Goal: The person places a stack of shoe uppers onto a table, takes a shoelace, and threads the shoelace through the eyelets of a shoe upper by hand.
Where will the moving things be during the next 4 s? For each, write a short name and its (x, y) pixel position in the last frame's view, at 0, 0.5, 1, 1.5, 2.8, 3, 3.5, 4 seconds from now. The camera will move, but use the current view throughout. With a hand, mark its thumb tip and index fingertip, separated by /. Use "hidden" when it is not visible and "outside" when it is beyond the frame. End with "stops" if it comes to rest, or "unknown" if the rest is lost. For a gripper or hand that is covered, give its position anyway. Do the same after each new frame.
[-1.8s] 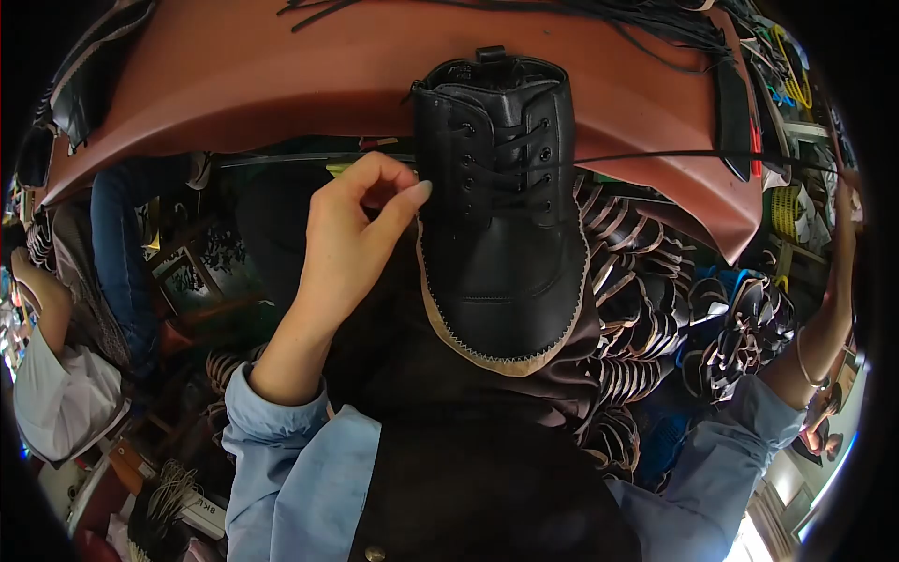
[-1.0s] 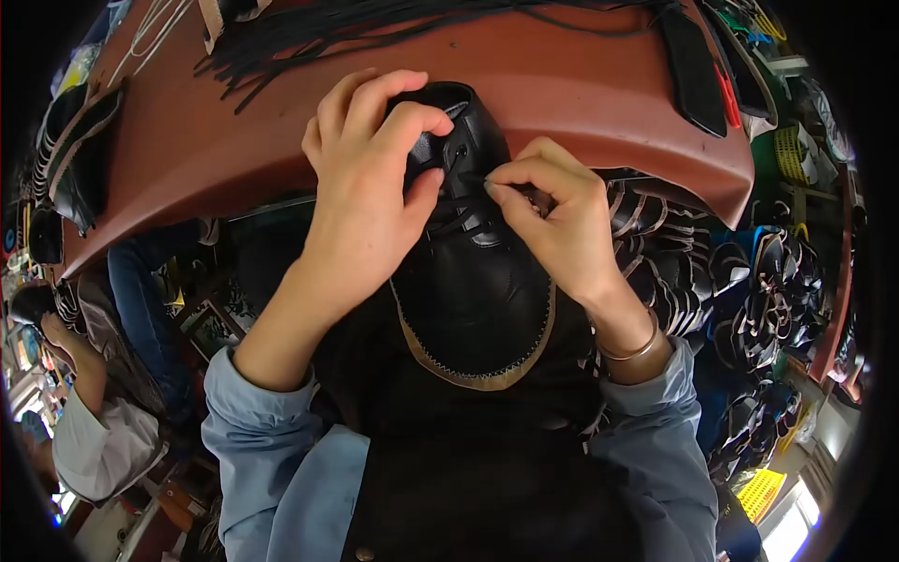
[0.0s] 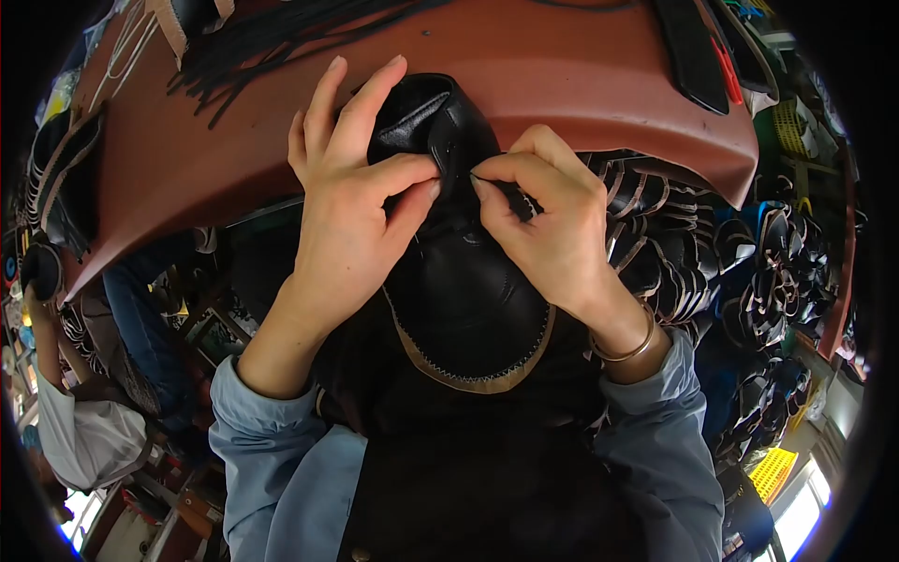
black leather boot upper: (461, 239) (461, 239) (433, 237) (397, 248) (410, 247) (408, 244) (405, 248) (397, 250)
black shoelace: (464, 191) (459, 189) (409, 203) (394, 199) (413, 191) (381, 198) (336, 222) (360, 208)
left hand: (425, 187)/(423, 182) (421, 178)/(416, 179) (321, 277)/(321, 257) (359, 216)/(340, 185) (403, 214)/(378, 175) (319, 223)/(316, 210) (256, 231)/(255, 221) (324, 209)/(317, 197)
right hand: (489, 183)/(482, 169) (475, 179)/(471, 161) (499, 160)/(483, 137) (430, 129)/(388, 109) (439, 101)/(400, 87) (462, 122)/(426, 101) (389, 156)/(390, 147) (400, 160)/(383, 165)

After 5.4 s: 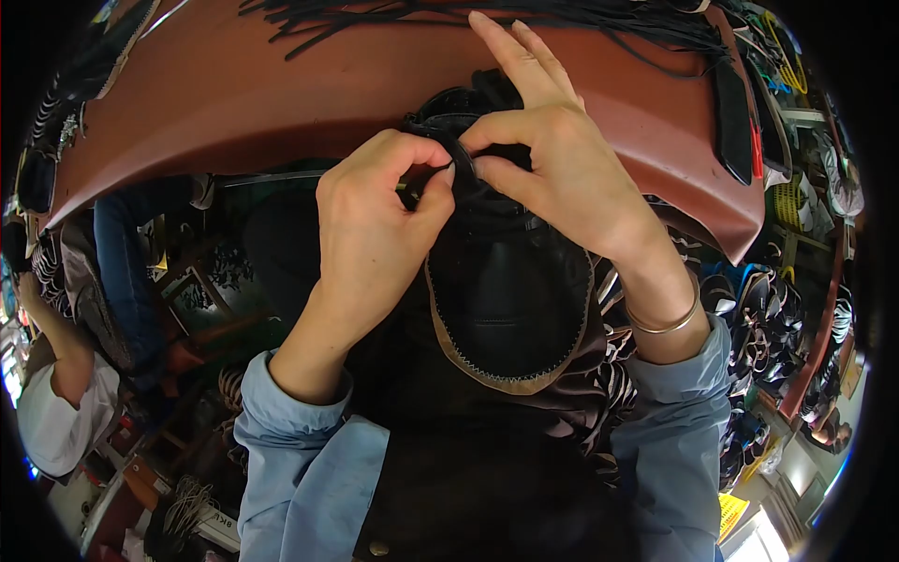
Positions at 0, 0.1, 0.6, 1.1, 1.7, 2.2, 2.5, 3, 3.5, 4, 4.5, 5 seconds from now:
black leather boot upper: (499, 242) (501, 242) (516, 239) (522, 237) (527, 235) (510, 237) (522, 249) (520, 237) (531, 240) (526, 235) (529, 239) (504, 235)
black shoelace: (475, 190) (473, 190) (566, 159) (505, 149) (560, 217) (566, 219) (572, 223) (562, 227) (535, 174) (562, 176) (530, 169) (491, 175)
left hand: (438, 171)/(438, 160) (436, 169)/(436, 158) (511, 163)/(522, 144) (485, 153)/(486, 133) (522, 171)/(534, 161) (519, 161)/(527, 156) (532, 162)/(522, 160) (528, 160)/(536, 156) (513, 163)/(530, 153) (505, 191)/(514, 159) (482, 147)/(490, 120) (447, 190)/(463, 158)
right hand: (481, 164)/(467, 155) (477, 165)/(466, 154) (669, 173)/(665, 157) (518, 106)/(513, 97) (625, 250)/(621, 242) (662, 275)/(659, 262) (663, 275)/(660, 263) (593, 277)/(589, 267) (583, 179)/(584, 168) (638, 181)/(639, 173) (532, 163)/(521, 118) (500, 140)/(484, 120)

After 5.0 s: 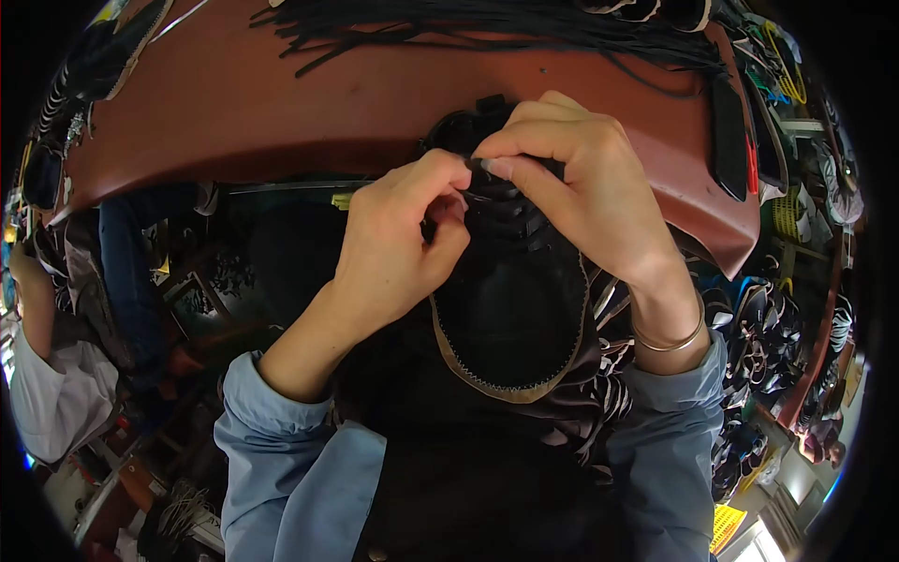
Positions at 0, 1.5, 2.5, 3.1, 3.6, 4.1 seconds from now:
black leather boot upper: (503, 253) (501, 256) (504, 254) (95, 96) (126, 69) (126, 69)
black leather boot upper: hidden hidden hidden hidden outside (341, 163)
black shoelace: (492, 197) (485, 209) (510, 209) hidden hidden hidden
left hand: (450, 210)/(466, 180) (436, 207)/(434, 193) (427, 198)/(401, 210) unknown
right hand: (501, 164)/(486, 145) (485, 182)/(484, 176) (554, 170)/(568, 143) (369, 383)/(281, 424) outside (478, 40)/(417, 80)

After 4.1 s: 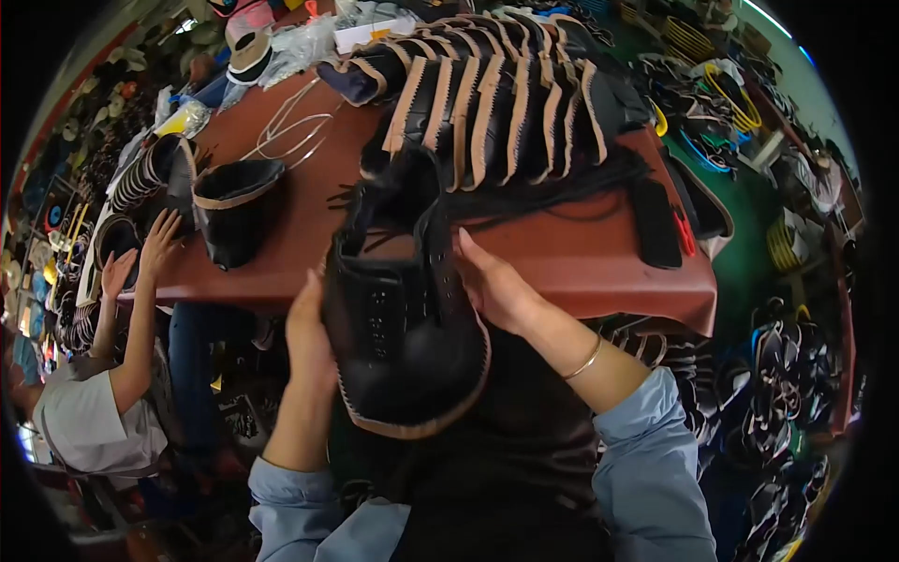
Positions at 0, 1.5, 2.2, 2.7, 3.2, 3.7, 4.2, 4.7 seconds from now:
black leather boot upper: (400, 302) (497, 361) (500, 362) (510, 363) (514, 362) (516, 360) (505, 357) (497, 366)
black shoelace: hidden (511, 333) (551, 385) (539, 350) (532, 353) (530, 349) (510, 324) (422, 372)
left hand: (320, 277)/(340, 264) (412, 332)/(408, 328) (411, 417)/(411, 413) (513, 357)/(512, 354) (514, 357)/(514, 352) (513, 358)/(515, 355) (453, 241)/(473, 222) (296, 372)/(305, 367)
right hand: (458, 236)/(434, 259) (525, 348)/(519, 326) (669, 309)/(668, 307) (545, 355)/(540, 348) (540, 352)/(539, 346) (539, 354)/(538, 345) (565, 390)/(563, 378) (500, 263)/(515, 261)

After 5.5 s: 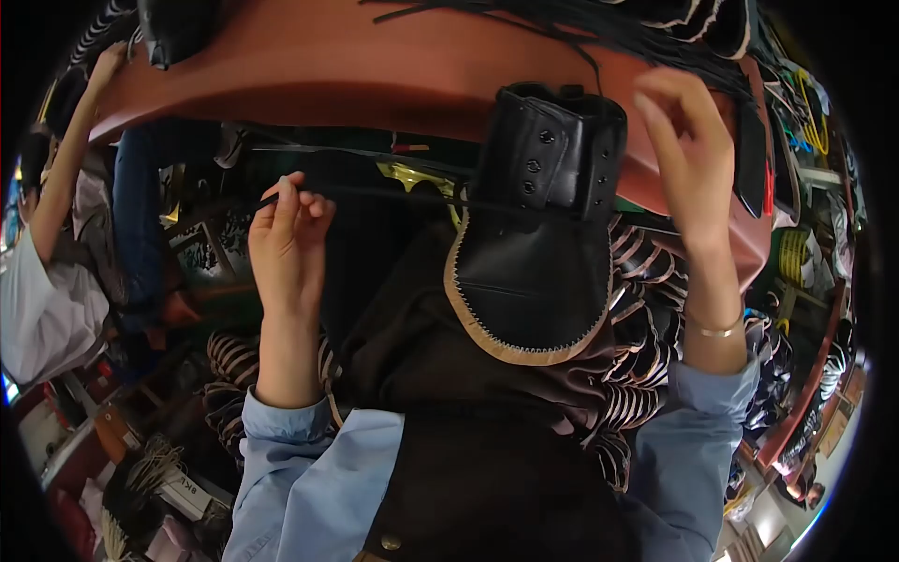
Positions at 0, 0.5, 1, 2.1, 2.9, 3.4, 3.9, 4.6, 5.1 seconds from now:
black shoelace: (421, 200) (507, 210) (516, 213) (618, 173) (588, 199) (557, 205) (597, 214) stops
left hand: (277, 183)/(298, 175) (489, 218)/(495, 207) (502, 215)/(503, 209) (549, 228)/(563, 214) (364, 127)/(357, 118) (336, 158)/(329, 158) (496, 161)/(509, 151) (577, 200)/(582, 197) (570, 194)/(578, 192)
right hand: (639, 104)/(636, 91) (545, 214)/(545, 210) (542, 217)/(540, 208) (736, 169)/(742, 153) (721, 207)/(723, 202) (743, 228)/(741, 224) (682, 225)/(684, 222) (618, 215)/(621, 203) (613, 213)/(622, 206)

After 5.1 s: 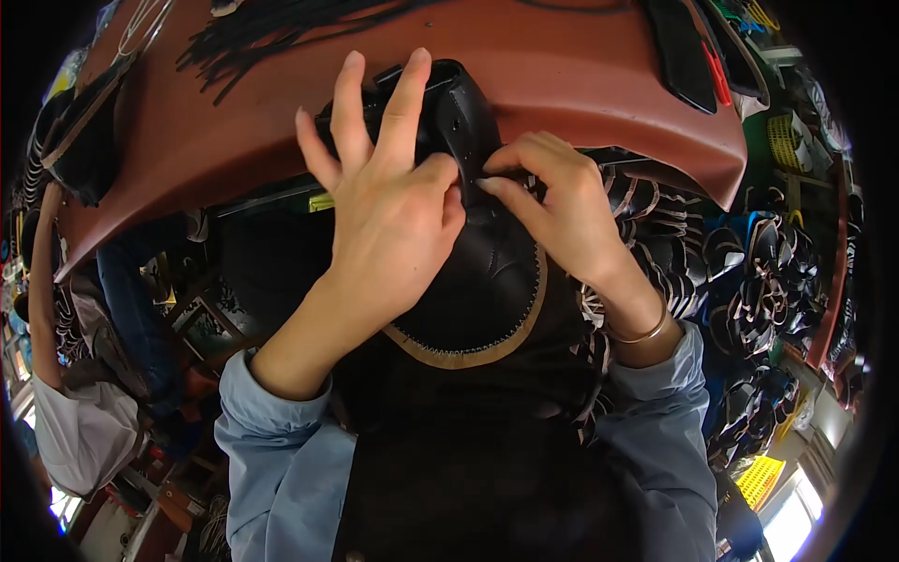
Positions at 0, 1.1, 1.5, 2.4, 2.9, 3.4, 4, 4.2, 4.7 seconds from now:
black leather boot upper: (452, 218) (429, 227) (426, 224) (430, 223) (442, 215) (440, 223) (449, 219) (446, 218) (434, 222)
black shoelace: (471, 190) (353, 200) (365, 206) (406, 194) (485, 104) (447, 171) (467, 169) (463, 167) (450, 168)
left hand: (428, 190)/(430, 187) (344, 213)/(338, 203) (339, 205)/(338, 193) (317, 202)/(307, 171) (466, 133)/(464, 116) (381, 140)/(400, 112) (433, 144)/(444, 128) (431, 144)/(442, 127) (432, 134)/(414, 135)
right hand: (497, 186)/(503, 175) (398, 178)/(404, 176) (398, 180)/(395, 173) (517, 92)/(515, 82) (561, 95)/(537, 64) (495, 132)/(490, 128) (493, 143)/(488, 126) (486, 143)/(479, 127) (469, 131)/(469, 124)

